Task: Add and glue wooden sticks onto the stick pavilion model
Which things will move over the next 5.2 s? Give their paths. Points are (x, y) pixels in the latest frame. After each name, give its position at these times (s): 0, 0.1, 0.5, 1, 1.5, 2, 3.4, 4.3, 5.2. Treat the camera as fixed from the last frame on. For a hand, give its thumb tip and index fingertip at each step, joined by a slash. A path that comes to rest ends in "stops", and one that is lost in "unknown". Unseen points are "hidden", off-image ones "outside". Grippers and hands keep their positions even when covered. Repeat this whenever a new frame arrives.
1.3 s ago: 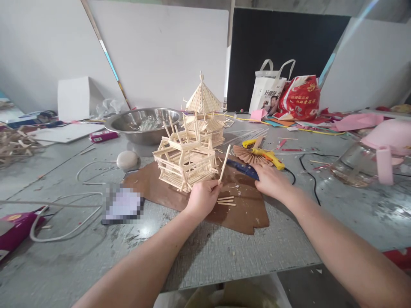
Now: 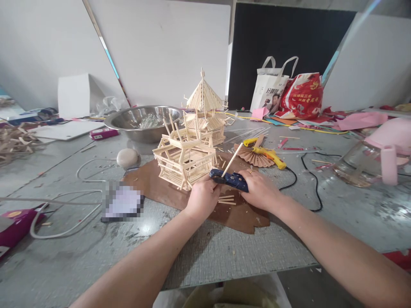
wooden stick: (231, 161) (231, 161) (231, 161) (231, 163) (230, 169) (226, 186) (228, 186) (228, 184) (234, 187)
dark blue cutting pliers: (235, 181) (235, 181) (236, 180) (235, 181) (237, 184) (238, 184) (253, 184) stops
yellow hot glue gun: (264, 151) (264, 151) (264, 151) (264, 151) (264, 151) (264, 151) (258, 148) (240, 129) (223, 137)
left hand: (218, 185)/(221, 188) (218, 185)/(222, 187) (220, 185)/(224, 187) (222, 186)/(224, 193) (224, 189)/(223, 194) (224, 190)/(224, 196) (225, 191)/(229, 187) (226, 188)/(228, 198) (229, 194)/(237, 188)
right hand: (243, 188)/(237, 176) (242, 188)/(238, 177) (233, 186)/(241, 180) (236, 182)/(248, 187) (232, 178)/(248, 191) (236, 177)/(253, 197) (272, 154)/(273, 157) (242, 146)/(238, 145) (228, 149)/(231, 156)

